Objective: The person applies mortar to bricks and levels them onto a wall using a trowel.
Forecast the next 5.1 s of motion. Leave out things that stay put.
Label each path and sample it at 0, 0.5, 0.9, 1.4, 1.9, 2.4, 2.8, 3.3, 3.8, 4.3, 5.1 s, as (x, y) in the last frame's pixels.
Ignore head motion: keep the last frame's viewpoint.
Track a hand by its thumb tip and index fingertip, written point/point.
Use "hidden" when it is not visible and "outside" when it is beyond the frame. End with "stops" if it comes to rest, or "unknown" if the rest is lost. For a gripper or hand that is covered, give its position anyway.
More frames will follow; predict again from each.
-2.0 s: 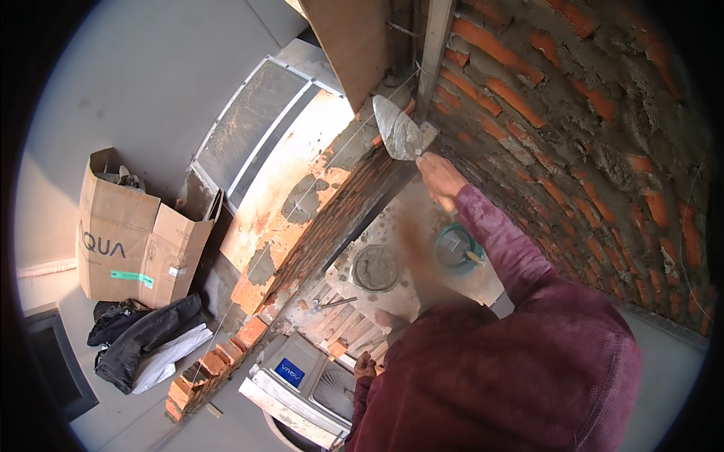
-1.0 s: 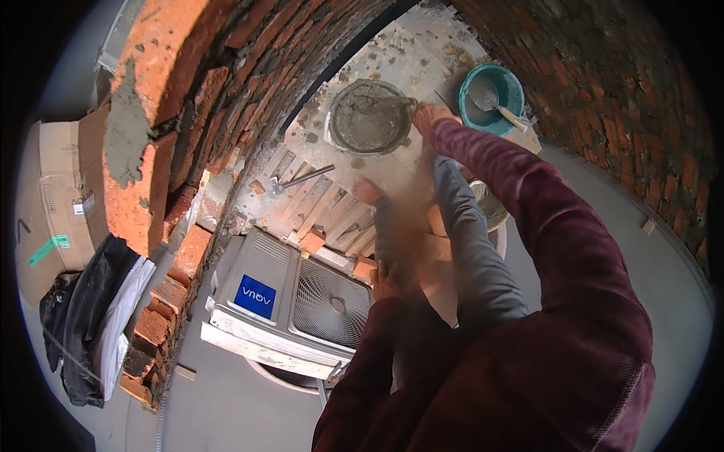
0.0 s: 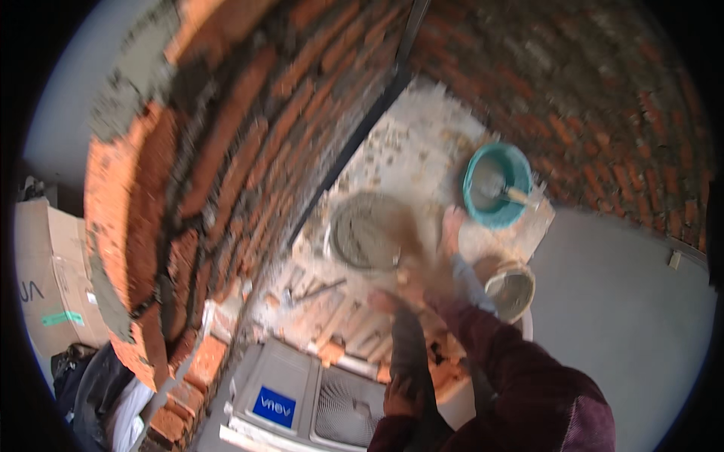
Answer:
large pointed trowel with wooden handle: (390, 243) (415, 191) hidden hidden hidden outside hidden outside hidden hidden (354, 228)
left hand: (423, 394)/(410, 379) (404, 383)/(389, 367) (396, 399)/(381, 384) (411, 393)/(402, 378) (419, 396)/(410, 380) (409, 401)/(399, 390) (411, 385)/(398, 368) (398, 383)/(384, 366) (416, 375)/(401, 358) (421, 369)/(412, 357) (435, 398)/(406, 372)
right hand: (394, 285)/(394, 271) (452, 319)/(456, 296) unknown

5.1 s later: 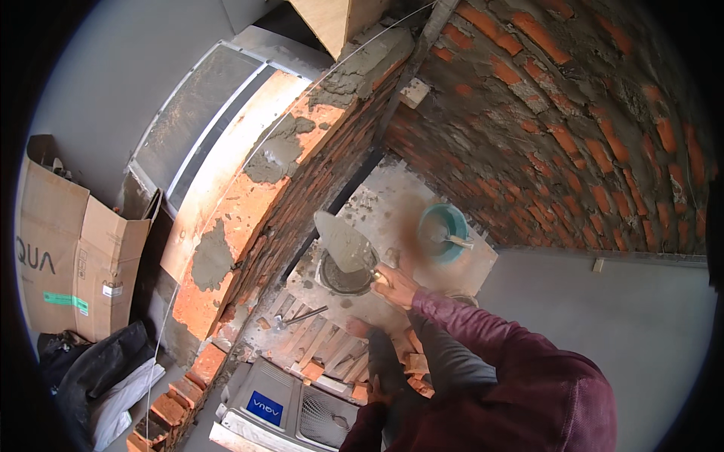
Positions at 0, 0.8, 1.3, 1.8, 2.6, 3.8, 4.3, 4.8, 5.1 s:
large pointed trowel with wooden handle: (350, 250) (359, 271) (364, 275) (354, 284) (379, 238) (394, 95) (381, 97) (319, 85) (348, 161)
left hand: (401, 392)/(377, 374) (397, 387)/(384, 379) (399, 388)/(386, 380) (397, 389)/(385, 380) (399, 368)/(383, 358) (406, 337)/(388, 336) (400, 338)/(385, 337) (398, 334)/(385, 332) (399, 353)/(388, 351)
right hand: (375, 284)/(375, 272) (378, 283)/(374, 275) (378, 290)/(376, 287) (366, 302)/(367, 299) (439, 240)/(431, 238) (438, 110)/(445, 107) (437, 113)/(441, 105) (369, 97)/(365, 85) (395, 163)/(403, 152)

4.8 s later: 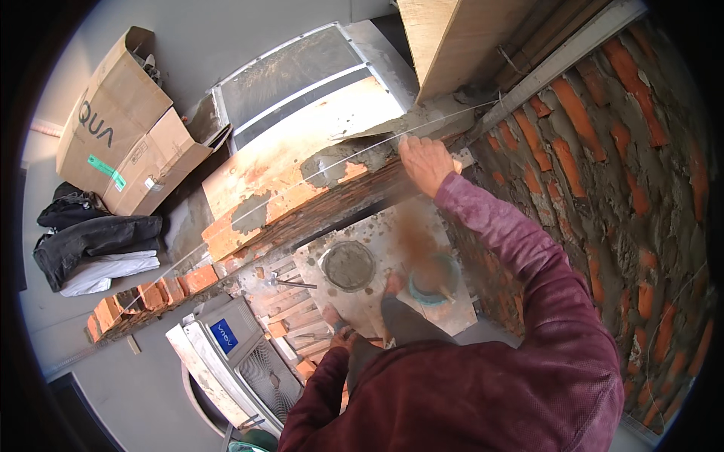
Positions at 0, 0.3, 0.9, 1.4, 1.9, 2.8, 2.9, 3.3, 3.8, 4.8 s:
large pointed trowel with wooden handle: (379, 132) (378, 193) (444, 190) (359, 267) (349, 276) (345, 279) (352, 278) (355, 274) (373, 264) (395, 171)
left hand: (355, 334)/(347, 327) (348, 348)/(342, 342) (352, 375)/(344, 361) (340, 376)/(333, 363) (335, 375)/(329, 364) (329, 372)/(327, 360) (328, 372)/(326, 360) (330, 373)/(327, 360) (341, 363)/(335, 347) (349, 358)/(340, 349)
right hand: (410, 157)/(412, 146) (410, 211)/(420, 205) (450, 223)/(457, 221) (379, 272)/(380, 266) (362, 291)/(365, 288) (353, 297)/(352, 293) (349, 293)/(351, 290) (351, 294)/(353, 292) (413, 288)/(412, 282) (426, 196)/(436, 192)

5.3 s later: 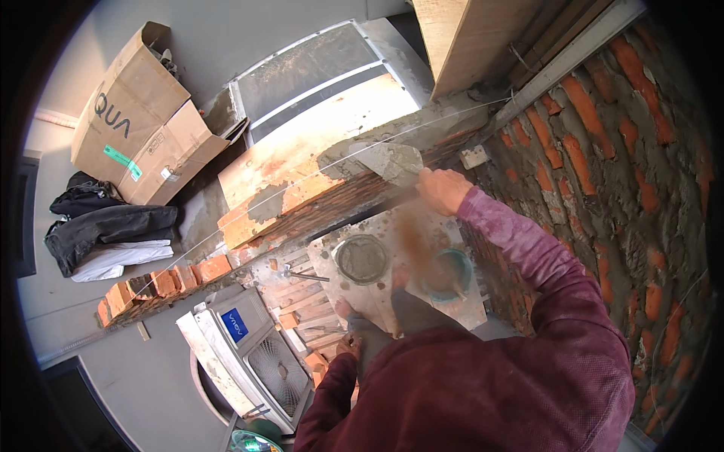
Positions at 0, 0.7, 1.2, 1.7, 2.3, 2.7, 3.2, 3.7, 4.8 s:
large pointed trowel with wooden handle: (396, 165) (458, 144) (425, 224) (374, 265) (366, 262) (366, 263) (366, 272) (360, 274) (335, 170)
left hand: (360, 340)/(353, 331) (349, 346)/(342, 338) (357, 358)/(350, 348) (349, 374)/(344, 357) (346, 372)/(342, 359) (344, 371)/(341, 359) (340, 370)/(337, 357) (337, 369)/(335, 356) (356, 358)/(347, 348)
right hand: (420, 187)/(432, 184) (474, 161)/(483, 168) (445, 267)/(452, 255) (387, 290)/(390, 286) (374, 279)/(379, 272) (371, 280)/(375, 276) (374, 288)/(378, 284) (359, 288)/(361, 286) (373, 179)/(370, 170)

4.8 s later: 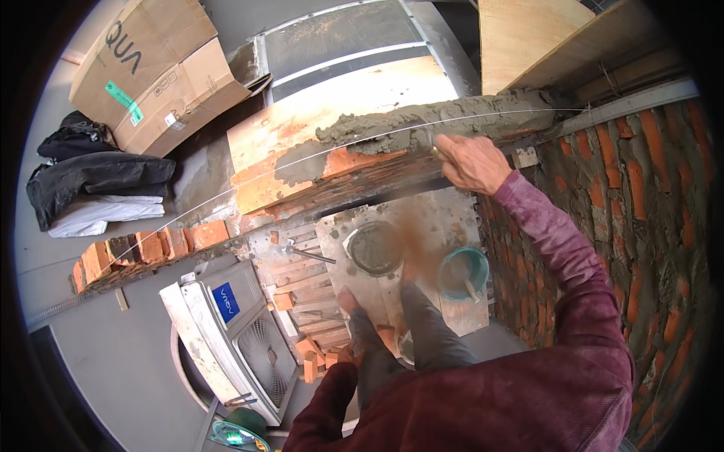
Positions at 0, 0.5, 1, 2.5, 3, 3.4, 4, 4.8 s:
large pointed trowel with wooden handle: (413, 136) (428, 159) (407, 152) (388, 264) (385, 253) stops
teal plastic water bucket: (463, 273) (463, 273) (463, 273) (463, 273) (459, 271) (453, 291) (414, 293) (412, 286)
small trowel with pale yellow handle: (467, 284) (467, 284) (467, 284) (467, 284) (462, 277) (460, 295) (432, 288) (428, 282)
left hand: (364, 353)/(355, 341) (369, 350)/(359, 343) (364, 342)/(355, 334) (345, 365)/(341, 343) (389, 337)/(391, 334) (410, 327)/(416, 330) (419, 345)/(418, 335) (405, 330)/(414, 328)
right hand: (450, 157)/(449, 146) (465, 198)/(473, 201) (443, 178)/(458, 186) (399, 285)/(405, 282) (464, 286)/(464, 286) (451, 322)/(457, 328) (408, 326)/(410, 325) (408, 321)/(410, 320)

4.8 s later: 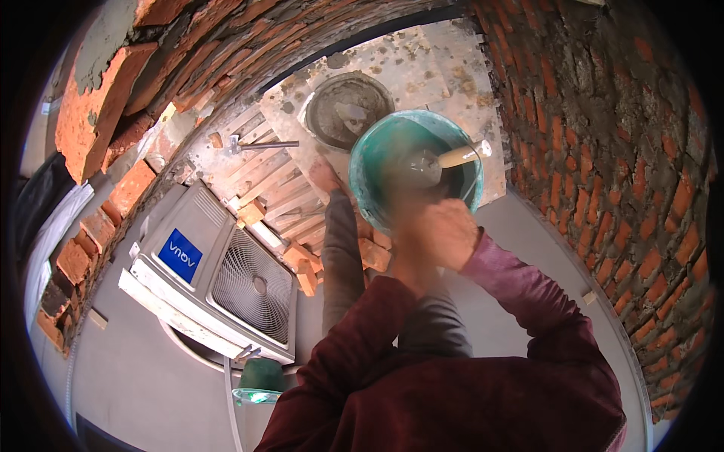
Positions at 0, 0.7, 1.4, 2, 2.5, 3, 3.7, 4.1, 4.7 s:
large pointed trowel with wooden handle: (353, 118) (353, 118) (353, 118) (353, 118) (356, 117) (357, 115) (359, 64) (344, 72) (362, 54)
teal plastic water bucket: (415, 172) (431, 172) (448, 166) (472, 144) (443, 134) stops
small trowel with pale yellow handle: (441, 162) (454, 159) (470, 162) (476, 149) (451, 137) stops
left hand: (412, 236)/(425, 230) (426, 229)/(435, 223) (429, 228)/(443, 230) (351, 197)/(357, 195) (345, 183)/(353, 180) (339, 184)/(347, 181) (342, 179)/(353, 177) (338, 180)/(349, 177) (330, 150)/(335, 152)
right hand: (420, 238)/(422, 234) (421, 232)/(423, 232) (462, 229)/(470, 231) (488, 171)/(493, 179) (388, 155)/(394, 142) (423, 151)/(419, 137) (392, 78)/(396, 71) (388, 81)/(385, 77) (410, 61)/(411, 53)

